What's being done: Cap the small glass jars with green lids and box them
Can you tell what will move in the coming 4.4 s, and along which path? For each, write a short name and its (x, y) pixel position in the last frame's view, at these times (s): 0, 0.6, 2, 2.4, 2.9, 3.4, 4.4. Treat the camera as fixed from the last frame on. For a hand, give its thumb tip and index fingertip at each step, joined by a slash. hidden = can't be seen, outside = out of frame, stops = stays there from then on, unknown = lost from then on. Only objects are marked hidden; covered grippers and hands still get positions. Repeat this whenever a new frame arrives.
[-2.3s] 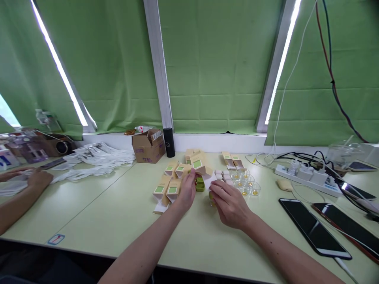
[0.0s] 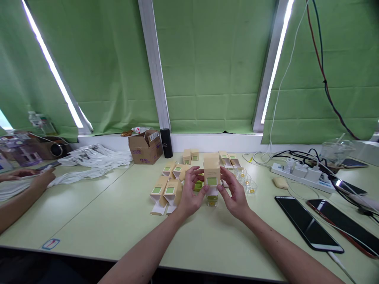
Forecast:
left hand: (208, 185)/(199, 169) (207, 183)/(204, 172) (209, 184)/(207, 174) (207, 190)/(208, 169) (212, 188)/(207, 168) (207, 183)/(204, 169) (206, 182)/(203, 170)
right hand: (219, 185)/(221, 168) (220, 182)/(215, 173) (217, 182)/(214, 173) (218, 180)/(217, 171) (219, 181)/(216, 171) (218, 184)/(213, 173) (215, 187)/(213, 174)

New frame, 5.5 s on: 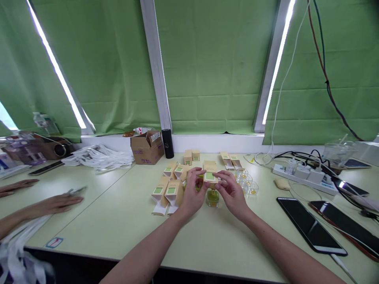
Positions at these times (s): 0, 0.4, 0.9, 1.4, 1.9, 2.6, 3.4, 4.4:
small tan carton with green label: (210, 174) (210, 173) (208, 167) (196, 172) (197, 173) (204, 180) (212, 191) (213, 194)
small glass jar with green lid: (213, 198) (213, 198) (213, 198) (213, 198) (213, 197) (226, 179) (228, 177) (221, 178)
left hand: (208, 181)/(206, 173) (209, 181)/(206, 173) (206, 180)/(204, 166) (199, 174)/(192, 168) (201, 176)/(191, 168) (207, 185)/(199, 171) (213, 194)/(206, 179) (208, 186)/(209, 175)
right hand: (218, 185)/(214, 176) (217, 184)/(213, 174) (214, 192)/(213, 172) (214, 198)/(209, 199) (217, 202)/(213, 189) (227, 183)/(227, 171) (229, 180)/(233, 169) (225, 183)/(228, 171)

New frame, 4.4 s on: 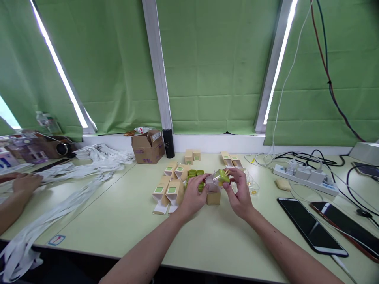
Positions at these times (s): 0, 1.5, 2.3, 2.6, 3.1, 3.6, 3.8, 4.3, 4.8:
small glass jar with green lid: (222, 177) (215, 187) (213, 191) (213, 191) (214, 190) (214, 191) (214, 191) (215, 191) hidden
left hand: (208, 186)/(210, 175) (202, 191)/(207, 173) (203, 191)/(209, 173) (203, 191)/(208, 173) (203, 190)/(208, 173) (202, 186)/(208, 173) (205, 187)/(208, 173) (210, 187)/(208, 174) (210, 189)/(207, 177)
right hand: (225, 182)/(228, 171) (218, 193)/(216, 183) (216, 187)/(213, 189) (215, 186)/(213, 189) (223, 180)/(218, 179) (225, 178)/(223, 176) (224, 179)/(223, 176) (222, 182)/(222, 176) (217, 185)/(220, 178)

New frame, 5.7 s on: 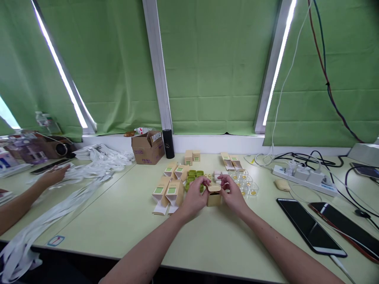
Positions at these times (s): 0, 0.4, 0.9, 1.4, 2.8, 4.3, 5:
left hand: (208, 190)/(210, 187) (207, 189)/(209, 188) (209, 189)/(210, 191) (208, 192)/(210, 194) (207, 188)/(210, 183) (202, 186)/(207, 182) (207, 186)/(208, 179)
right hand: (218, 187)/(218, 181) (220, 187)/(218, 186) (219, 190)/(218, 191) (219, 193)/(219, 195) (219, 194)/(215, 180) (225, 191)/(220, 179) (227, 184)/(225, 179)

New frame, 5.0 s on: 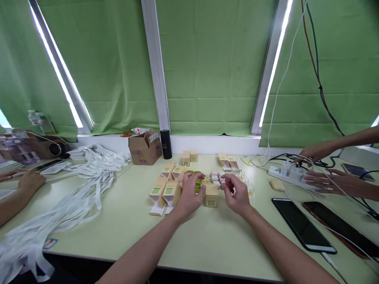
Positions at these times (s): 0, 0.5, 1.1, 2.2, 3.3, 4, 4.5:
small tan carton with green label: (211, 196) (212, 195) (209, 174) hidden hidden (194, 159) (194, 159)
left hand: (204, 187)/(205, 179) (214, 201)/(217, 183) (207, 177)/(212, 165) (203, 172)/(203, 166) (202, 168)/(200, 161) (190, 150)/(193, 147) (193, 191)/(192, 194)
right hand: (224, 184)/(222, 180) (225, 183)/(222, 180) (226, 183)/(225, 179) (219, 189)/(216, 184) (215, 194)/(211, 189) (213, 198)/(210, 200) (210, 208)/(206, 208)

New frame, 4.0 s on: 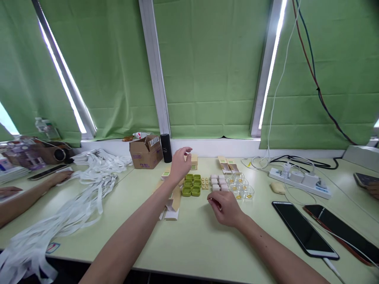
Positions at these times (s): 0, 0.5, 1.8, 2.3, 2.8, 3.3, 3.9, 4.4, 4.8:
green square lid: (195, 192) (195, 192) (205, 189) (209, 186) (207, 189) (206, 189) (207, 190) (206, 193) (197, 179)
left hand: (189, 154)/(192, 151) (193, 194)/(191, 198) (195, 194)/(199, 200) (201, 192)/(207, 185) (202, 190)/(205, 185) (202, 188)/(202, 186) (199, 194)/(209, 184) (201, 197)/(211, 188) (197, 186)/(197, 174)
right hand: (212, 202)/(210, 204) (210, 212)/(205, 212) (212, 197)/(209, 184) (214, 192)/(213, 181) (215, 189)/(212, 181) (209, 197)/(208, 184) (209, 194)/(209, 186) (209, 194)/(208, 188) (215, 192)/(212, 194)

